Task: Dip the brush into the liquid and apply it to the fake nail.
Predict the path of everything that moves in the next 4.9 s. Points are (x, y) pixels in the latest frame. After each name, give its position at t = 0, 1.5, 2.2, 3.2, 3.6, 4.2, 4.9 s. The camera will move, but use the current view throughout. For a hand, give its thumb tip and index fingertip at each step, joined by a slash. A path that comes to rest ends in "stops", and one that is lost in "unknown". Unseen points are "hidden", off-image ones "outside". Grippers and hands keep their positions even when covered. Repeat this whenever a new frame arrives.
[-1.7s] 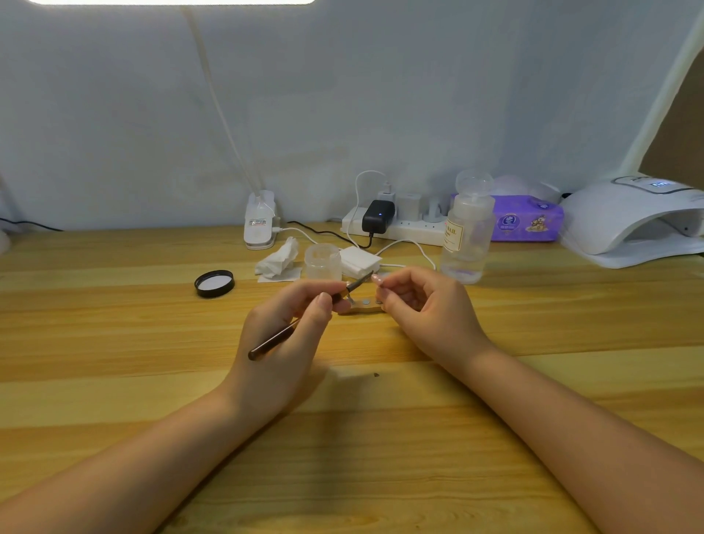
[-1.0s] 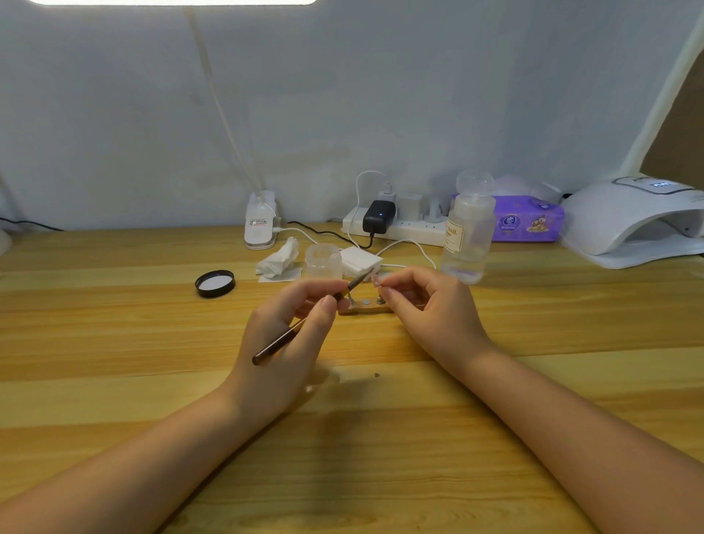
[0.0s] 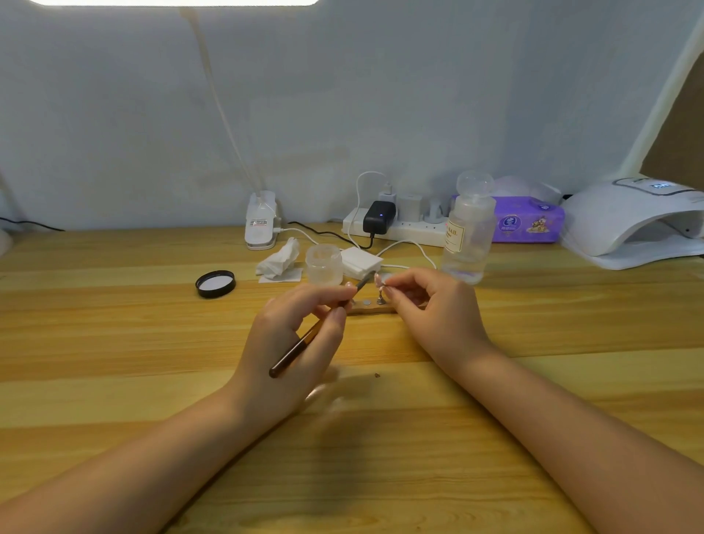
brown-handled nail brush: (321, 325) (323, 297) (326, 298) (332, 303) (343, 312) (339, 308) (324, 324)
pink fake nail on metal peg: (380, 281) (381, 279) (372, 300) (374, 301) (374, 301) (374, 299) (378, 283)
left hand: (343, 309)/(360, 287) (358, 332)/(349, 274) (356, 333)/(351, 272) (362, 340)/(357, 274) (365, 345)/(369, 284) (362, 337)/(362, 277) (343, 310)/(360, 286)
right hand: (387, 288)/(382, 283) (381, 288)/(379, 287) (370, 302)/(374, 307) (382, 298)/(385, 305) (383, 297)/(384, 302) (368, 297)/(371, 303) (379, 291)/(376, 287)

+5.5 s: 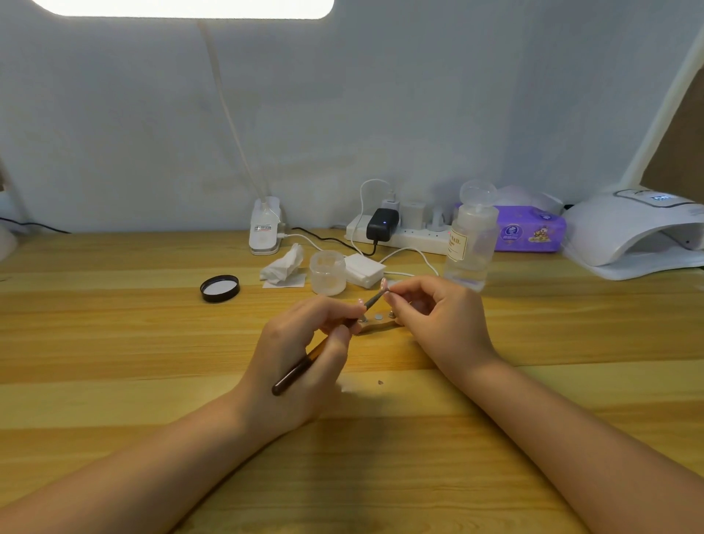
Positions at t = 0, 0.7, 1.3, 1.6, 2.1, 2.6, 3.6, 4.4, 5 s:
brown-handled nail brush: (328, 342) (336, 335) (326, 339) (329, 330) (316, 320) (326, 329) (323, 341) (314, 330) (314, 324)
left hand: (347, 323)/(369, 307) (357, 322)/(374, 302) (345, 322)/(368, 308) (347, 313)/(368, 294) (328, 304)/(348, 280) (348, 313)/(365, 301) (347, 321)/(366, 312) (333, 307)/(355, 305) (335, 305)/(354, 296)

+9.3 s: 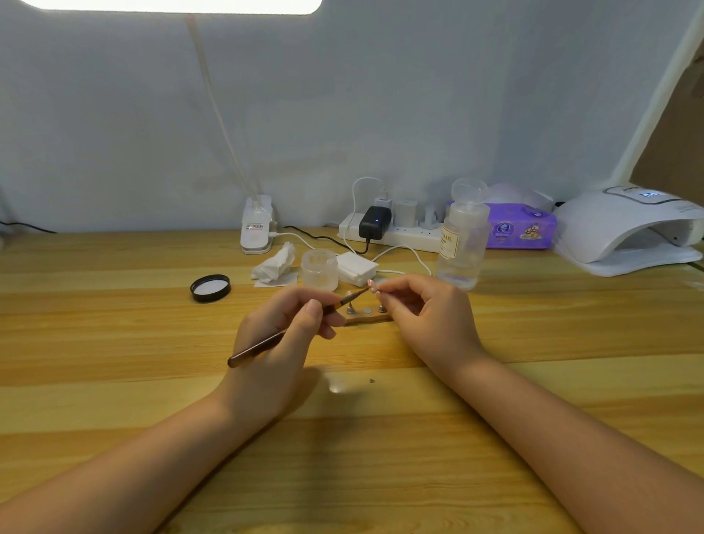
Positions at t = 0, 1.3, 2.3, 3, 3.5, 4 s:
brown-handled nail brush: (299, 325) (304, 322) (310, 322) (316, 335) (318, 334) (311, 331)
left hand: (318, 304)/(341, 299) (321, 301)/(343, 293) (330, 309)/(348, 294) (344, 317)/(363, 306) (344, 318)/(365, 306) (337, 307)/(359, 303)

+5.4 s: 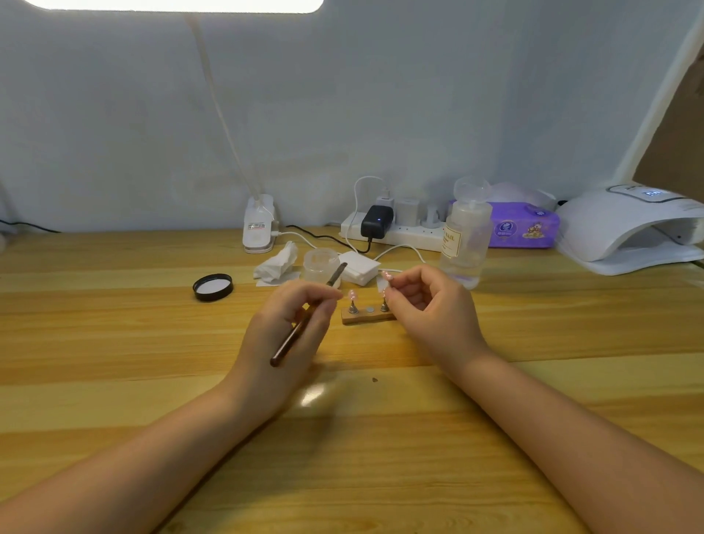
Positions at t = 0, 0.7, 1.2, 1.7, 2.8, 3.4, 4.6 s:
brown-handled nail brush: (309, 314) (335, 310) (337, 311) (337, 313) (327, 317) (333, 328) (323, 320)
pink fake nail on metal peg: (387, 276) (375, 290) (376, 299) stops
pink fake nail on metal peg: (385, 301) (385, 301) (385, 301) (391, 298) (396, 278) (384, 276) (383, 277)
left hand: (333, 306)/(345, 295) (364, 342)/(360, 274) (364, 343)/(362, 277) (365, 346)/(360, 275) (359, 319)/(364, 293) (348, 313)/(364, 295) (336, 299)/(354, 292)
right hand: (387, 290)/(387, 286) (373, 299)/(376, 297) (374, 304)/(373, 306) (384, 300)/(392, 308) (392, 295)/(391, 297) (385, 293)/(378, 286) (385, 290)/(379, 286)

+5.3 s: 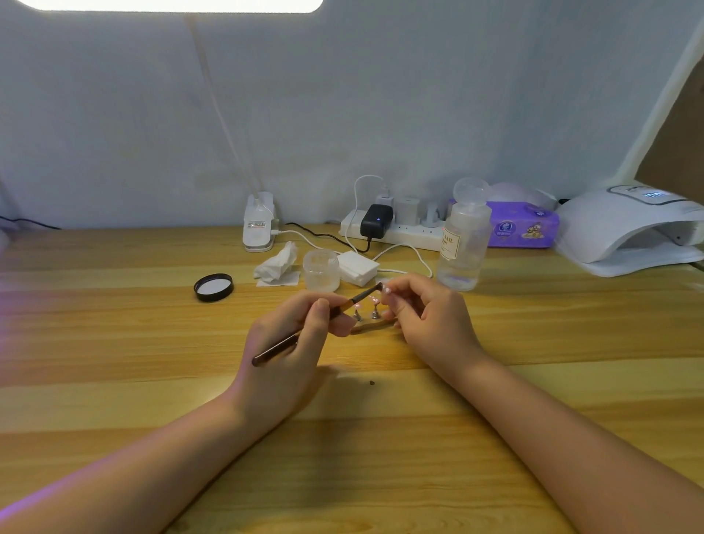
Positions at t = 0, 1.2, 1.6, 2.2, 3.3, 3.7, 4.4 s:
brown-handled nail brush: (317, 324) (315, 326) (266, 237) (302, 219) (309, 228) (302, 214) (283, 212)
pink fake nail on metal peg: (386, 288) (395, 271) (390, 248) (367, 314) (371, 312) (371, 311) (376, 307)
left hand: (323, 300)/(350, 298) (332, 309)/(353, 303) (294, 229)/(303, 234) (313, 217)/(312, 236) (322, 229)/(317, 246) (315, 214)/(314, 231) (309, 206)/(305, 215)
right hand: (385, 293)/(379, 292) (396, 279)/(390, 275) (391, 255)/(389, 256) (370, 323)/(368, 321) (374, 319)/(371, 318) (375, 319)/(371, 317) (379, 313)/(373, 310)

